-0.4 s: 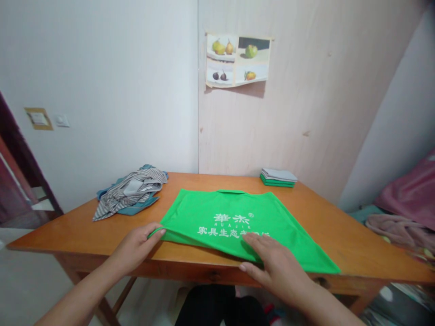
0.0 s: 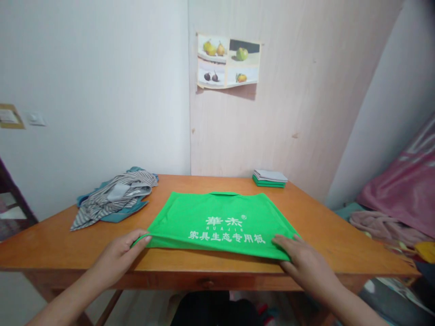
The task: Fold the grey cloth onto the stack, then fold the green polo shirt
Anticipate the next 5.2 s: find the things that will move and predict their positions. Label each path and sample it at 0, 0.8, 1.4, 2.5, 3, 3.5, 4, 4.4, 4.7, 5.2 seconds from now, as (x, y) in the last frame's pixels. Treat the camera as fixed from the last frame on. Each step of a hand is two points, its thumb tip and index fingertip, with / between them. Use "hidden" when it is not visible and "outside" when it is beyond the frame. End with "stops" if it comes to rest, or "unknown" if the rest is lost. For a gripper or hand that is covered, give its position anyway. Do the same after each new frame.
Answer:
green polo shirt: (223, 225) (223, 222) (225, 211) (227, 212) (227, 212) (223, 212) stops
left hand: (152, 241)/(153, 242) (139, 222)/(142, 226) (166, 190)/(165, 193) (173, 194)/(171, 195) (175, 193)/(173, 189) (198, 207)/(196, 200) (222, 199)/(218, 192) (231, 206)/(227, 200) (231, 209)/(228, 200) (228, 204)/(228, 200)
right hand: (287, 260)/(272, 241) (311, 224)/(305, 225) (279, 197)/(278, 201) (274, 202)/(276, 208) (273, 196)/(275, 198) (256, 208)/(262, 202) stops

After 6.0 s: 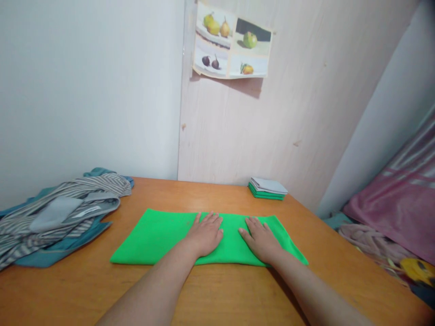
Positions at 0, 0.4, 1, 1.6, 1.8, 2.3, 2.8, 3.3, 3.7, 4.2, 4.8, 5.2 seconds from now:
left hand: (224, 231)/(224, 220) (223, 232)/(224, 220) (224, 232)/(224, 221) (223, 230)/(217, 218) (223, 229)/(216, 217) (207, 232)/(197, 218) (170, 233)/(161, 219) (143, 214)/(138, 220) (148, 221)/(142, 222) (151, 218)/(142, 216) (180, 229)/(175, 217) (190, 235)/(184, 220)
right hand: (240, 231)/(246, 220) (262, 231)/(269, 223) (233, 226)/(235, 216) (223, 233)/(228, 220) stops

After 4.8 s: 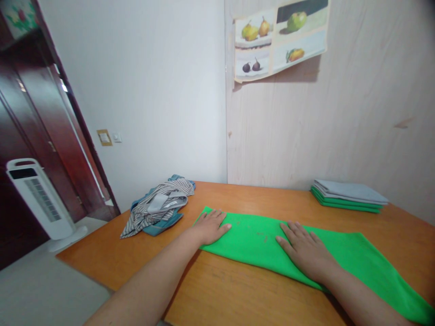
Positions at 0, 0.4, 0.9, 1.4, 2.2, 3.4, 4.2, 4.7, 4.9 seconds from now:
green polo shirt: (268, 244) (268, 244) (268, 244) (268, 244) (268, 244) (268, 244) (268, 244) (268, 244) (279, 244)
left hand: (231, 226)/(227, 215) (241, 233)/(235, 219) (279, 248)/(265, 223) (278, 252)/(264, 224) unknown

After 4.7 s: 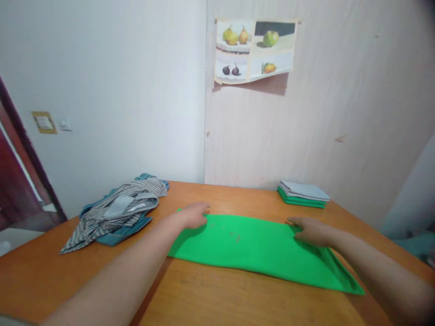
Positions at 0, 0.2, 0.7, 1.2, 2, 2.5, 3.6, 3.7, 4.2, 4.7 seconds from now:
green polo shirt: (250, 244) (249, 243) (250, 240) (246, 216) (247, 263) (249, 269) (247, 263) stops
left hand: (203, 221)/(210, 209) (196, 224)/(203, 214) (196, 225)/(195, 219) (195, 199)/(194, 199) (152, 260)/(159, 264) (158, 258)/(158, 261) (216, 241)/(223, 241) (216, 236)/(222, 234) (210, 271)/(218, 273) (222, 273)/(227, 272)
right hand: (301, 237)/(287, 222) (301, 237)/(289, 229) (301, 239)/(292, 235) (302, 216)/(299, 214) (354, 288)/(345, 280) (364, 280)/(358, 278) (296, 251)/(288, 244) (297, 247)/(289, 240) (302, 284)/(292, 278) (301, 283)/(292, 278)

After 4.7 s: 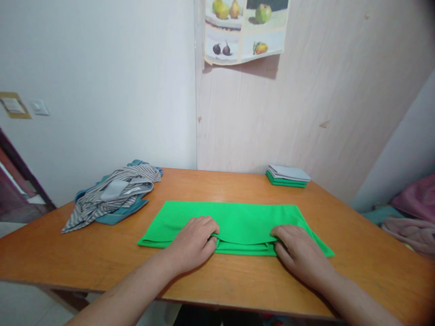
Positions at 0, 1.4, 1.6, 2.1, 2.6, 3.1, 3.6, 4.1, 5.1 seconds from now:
left hand: (214, 240)/(218, 238) (210, 240)/(215, 242) (214, 245)/(215, 245) (218, 250)/(216, 244) (217, 251)/(217, 243) (217, 251)/(216, 244) (238, 216)/(234, 218) (247, 241)/(240, 215) (250, 249)/(240, 214)
right hand: (279, 243)/(272, 240) (318, 244)/(306, 238) (316, 249)/(304, 243) (314, 249)/(305, 243) (324, 248)/(314, 239) (326, 263)/(318, 262) (294, 203)/(288, 206) (278, 220)/(291, 211) (239, 213)/(245, 203)

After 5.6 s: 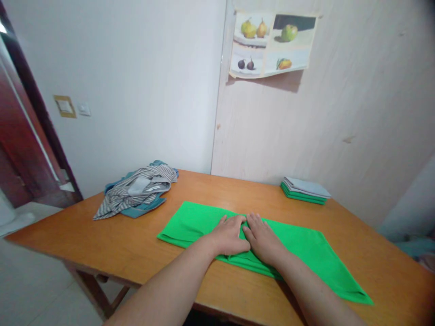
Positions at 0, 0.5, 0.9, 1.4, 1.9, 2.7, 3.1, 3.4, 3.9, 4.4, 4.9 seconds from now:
left hand: (248, 245)/(249, 224) (223, 222)/(229, 218) (195, 245)/(204, 242) (202, 246)/(206, 237) (203, 236)/(204, 238) (209, 242)/(207, 244) (215, 246)/(211, 243) (232, 263)/(226, 246) (229, 262)/(224, 249) (186, 248)/(197, 238) (167, 224)/(161, 236)
right hand: (245, 228)/(248, 216) (238, 234)/(247, 218) stops

